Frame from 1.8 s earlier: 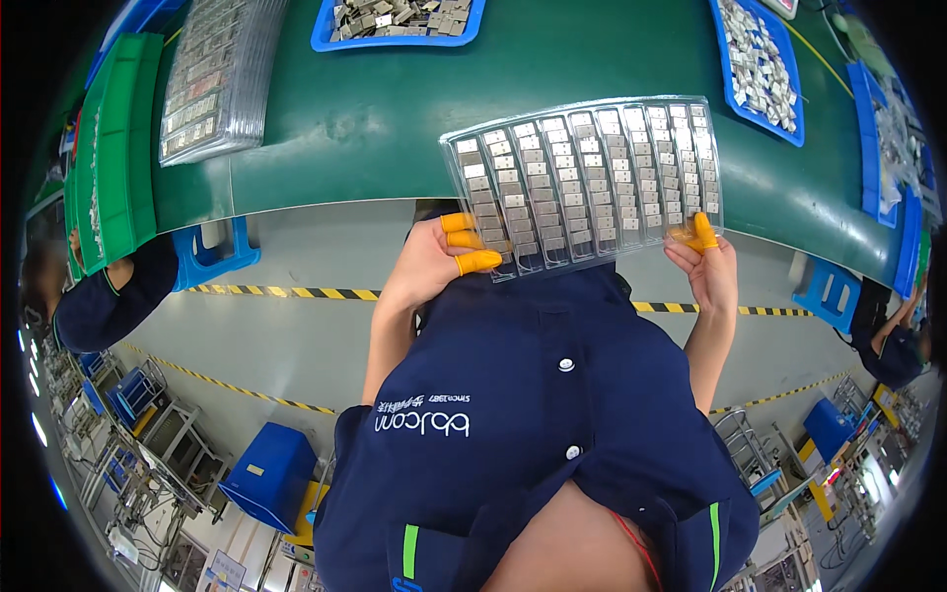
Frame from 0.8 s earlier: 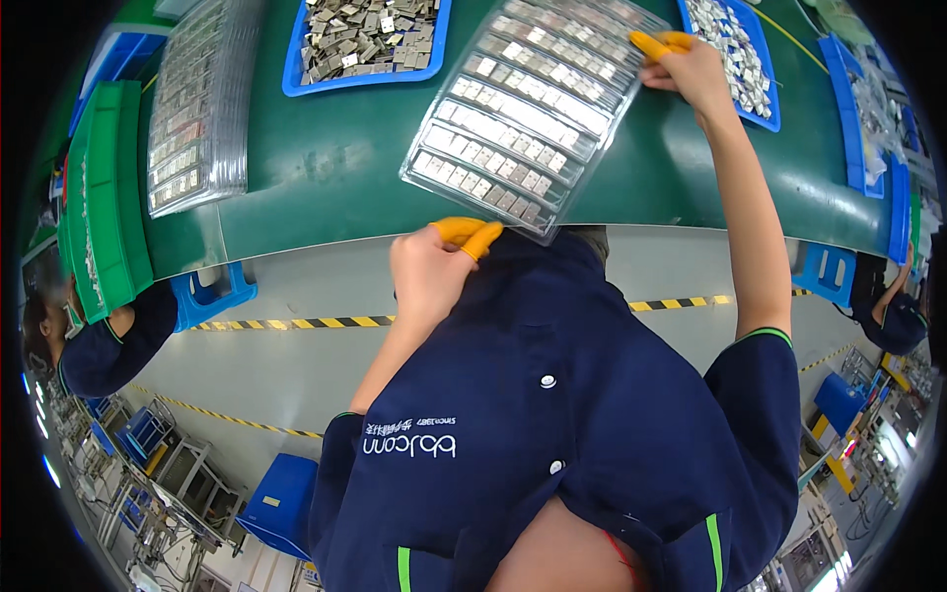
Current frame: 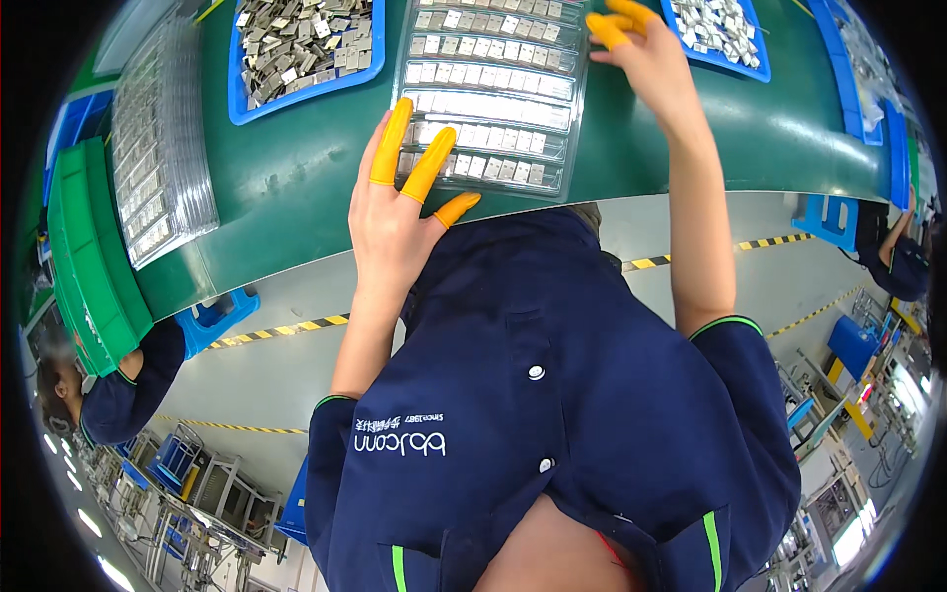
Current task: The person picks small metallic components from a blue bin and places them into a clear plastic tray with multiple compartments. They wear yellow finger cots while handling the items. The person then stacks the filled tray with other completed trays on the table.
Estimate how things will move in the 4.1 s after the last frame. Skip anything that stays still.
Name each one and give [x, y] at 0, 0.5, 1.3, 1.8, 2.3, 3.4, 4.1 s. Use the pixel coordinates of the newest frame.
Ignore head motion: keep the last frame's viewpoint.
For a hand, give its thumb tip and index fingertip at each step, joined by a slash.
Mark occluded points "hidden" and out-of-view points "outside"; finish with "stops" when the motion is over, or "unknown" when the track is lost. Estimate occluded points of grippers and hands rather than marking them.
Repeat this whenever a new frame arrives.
clear tray filled with metal components: [491, 81] [477, 95] [479, 83] stops
clear plastic tray cover: [491, 81] [484, 100] [419, 102] [416, 102] [419, 110] [493, 53] [488, 52]
left hand: [461, 197]/[451, 134] [444, 175]/[423, 130] [396, 149]/[372, 126] [409, 156]/[374, 127] [410, 157]/[377, 128] [449, 202]/[431, 150] [477, 207]/[451, 112]
right hand: [597, 21]/[605, 9] [626, 94]/[607, 61] [516, 204]/[512, 196] [511, 197]/[511, 181] [514, 198]/[518, 170] outside [630, 54]/[624, 11]

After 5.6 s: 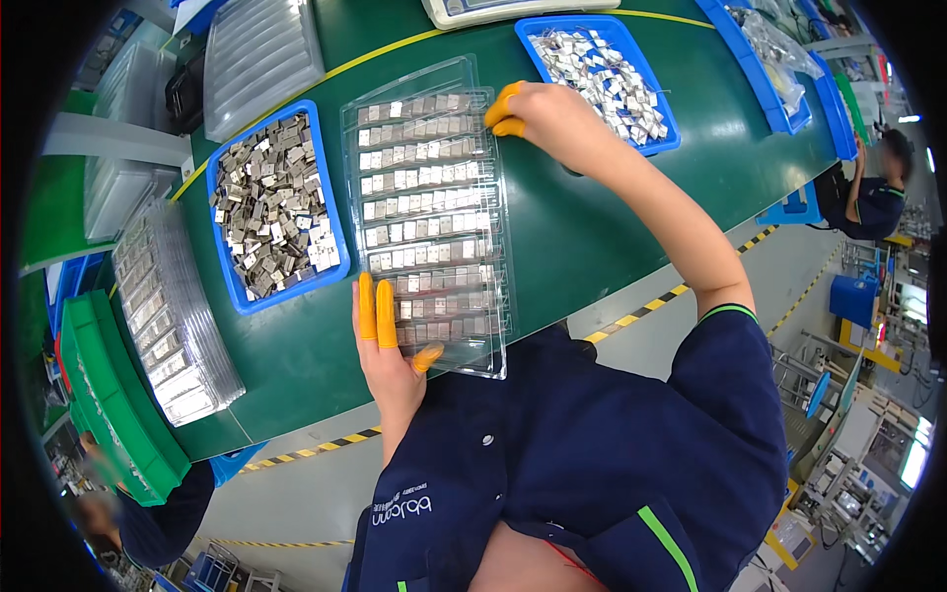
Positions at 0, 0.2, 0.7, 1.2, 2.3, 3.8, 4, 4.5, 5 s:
clear tray filled with metal components: [426, 219] [426, 219] [426, 219] [431, 211] [532, 289] [203, 307] [201, 311] [185, 306] [182, 315]
clear plastic tray cover: [426, 216] [432, 217] [436, 233] [426, 237] [509, 327] [173, 353] [171, 352] [159, 337] [161, 340]
left hand: [447, 335]/[385, 285] [438, 328]/[396, 285] [451, 348]/[412, 281] [428, 323]/[381, 294] [445, 383]/[381, 392] [223, 420]/[224, 407] [220, 418]/[224, 405] [218, 405]/[229, 395] [217, 407]/[229, 403]
right hand: [503, 128]/[496, 118] [536, 111]/[526, 94] [457, 121]/[458, 77] [411, 132]/[425, 78] [628, 273]/[648, 282] [181, 215]/[188, 208] [170, 210]/[183, 198] [148, 212]/[158, 182] [147, 227]/[158, 197]

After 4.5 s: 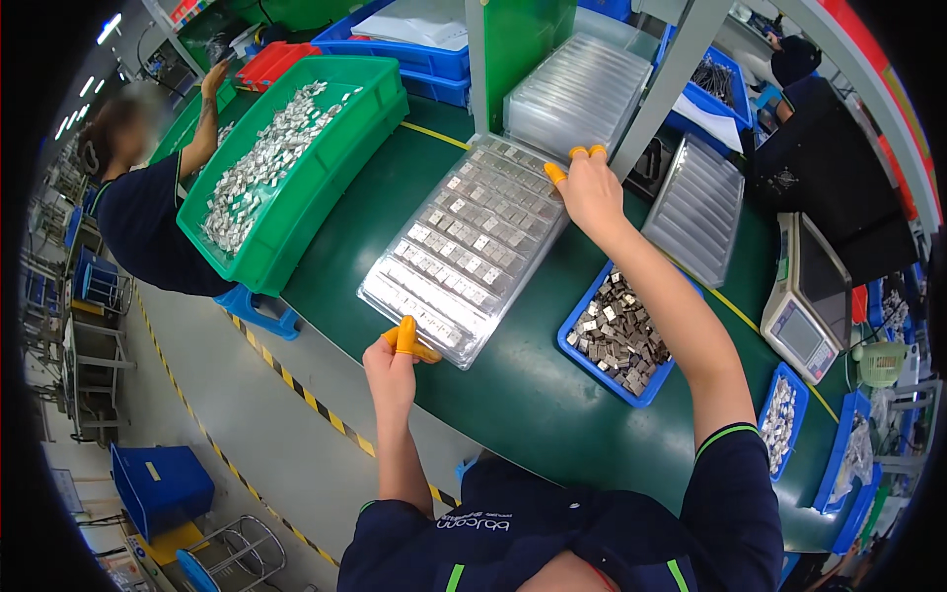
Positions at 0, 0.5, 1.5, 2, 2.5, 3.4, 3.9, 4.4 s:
left hand: [407, 328]/[415, 331] [402, 326]/[405, 334] [413, 310]/[379, 302] [400, 320]/[372, 307] [385, 350]/[360, 328] [445, 397]/[406, 380] [445, 405]/[411, 381] [445, 407]/[415, 379]
right hand: [551, 169]/[575, 169] [533, 170]/[556, 169] [521, 166]/[548, 176] [510, 171]/[540, 190] [552, 174]/[551, 188] [553, 240]/[552, 208] [555, 243]/[553, 206] [557, 241]/[556, 200]

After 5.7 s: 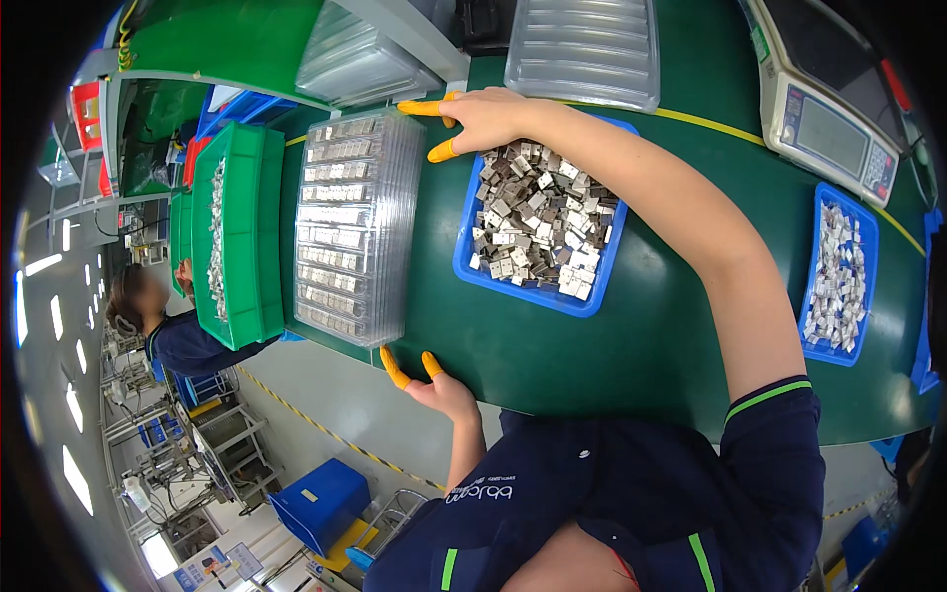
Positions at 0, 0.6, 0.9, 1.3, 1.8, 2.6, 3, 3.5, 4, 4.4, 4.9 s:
empty clear plastic tray: [352, 49] [352, 49] [352, 49] [352, 49] [352, 49] [321, 29] [305, 25] [250, 31] [354, 272] [663, 304] [693, 274]
left hand: [426, 359]/[386, 350] [434, 345]/[399, 345] [445, 335]/[406, 336] [452, 330]/[406, 330] [450, 338]/[403, 336] [454, 343]/[435, 333] [454, 343]/[434, 332] [449, 341]/[426, 333] [436, 357]/[408, 344] [423, 156]/[425, 123] [419, 75]/[428, 64]
right hand: [435, 160]/[405, 109] [447, 120]/[424, 83] [437, 135]/[434, 131] [430, 116]/[435, 113] [371, 55]/[366, 40] [376, 46]/[372, 37] [357, 47]/[350, 38] [310, 30]/[291, 32] [528, 324]/[516, 341] [680, 369]/[686, 393] [694, 342]/[710, 361]

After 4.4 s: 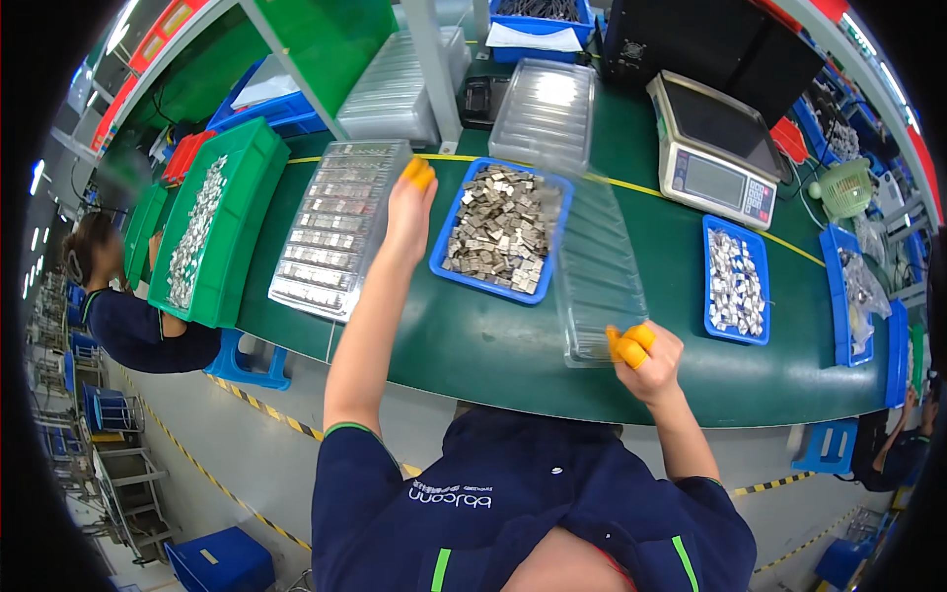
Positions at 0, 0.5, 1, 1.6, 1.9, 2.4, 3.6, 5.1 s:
empty clear plastic tray: [595, 266] [613, 262] [608, 262] [612, 263] [611, 265] [610, 267] [621, 258] [622, 276]
stack of empty clear trays: [397, 92] [397, 92] [402, 87] [406, 75] [402, 77] [403, 81] [408, 103] [408, 103]
left hand: [422, 181]/[426, 161] [423, 131]/[430, 127] [401, 119]/[407, 116] [375, 83]/[395, 104] [389, 89]/[395, 113] [382, 99]/[387, 118] [460, 224]/[464, 181] [493, 278]/[482, 225]
right hand: [613, 338]/[623, 350] [621, 331]/[637, 339] [621, 333]/[632, 338] [628, 333]/[640, 333] [627, 334]/[640, 335] [624, 341]/[635, 334] [630, 337]/[628, 313] [640, 377]/[617, 342]

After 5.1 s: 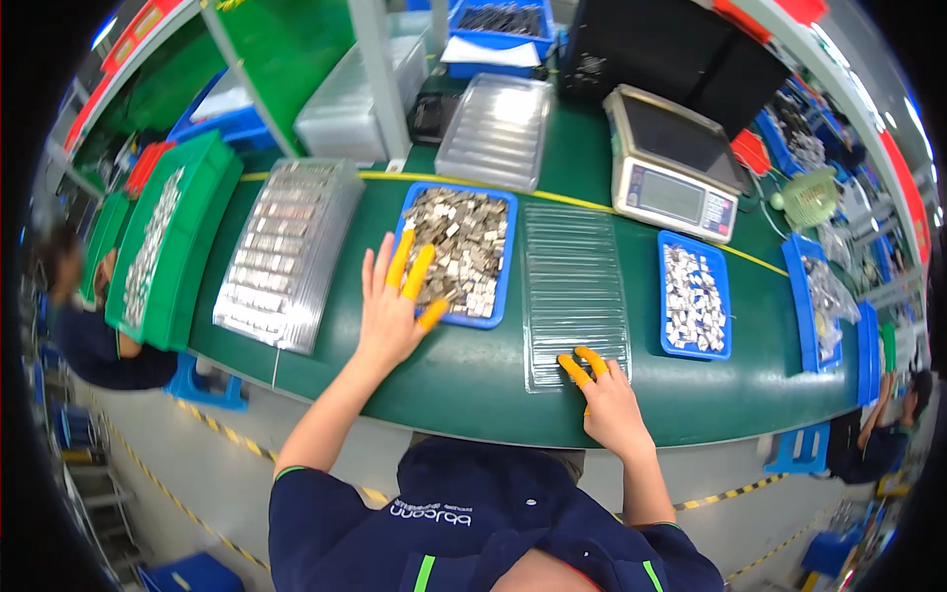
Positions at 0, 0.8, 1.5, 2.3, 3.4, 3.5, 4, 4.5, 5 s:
left hand: [438, 301]/[426, 247] [354, 240]/[355, 234] [360, 237]/[355, 233] [361, 232]/[355, 232] [364, 230]/[362, 212] [364, 230]/[362, 214] [362, 229]/[362, 208] [362, 229]/[362, 204] [364, 228]/[362, 199]

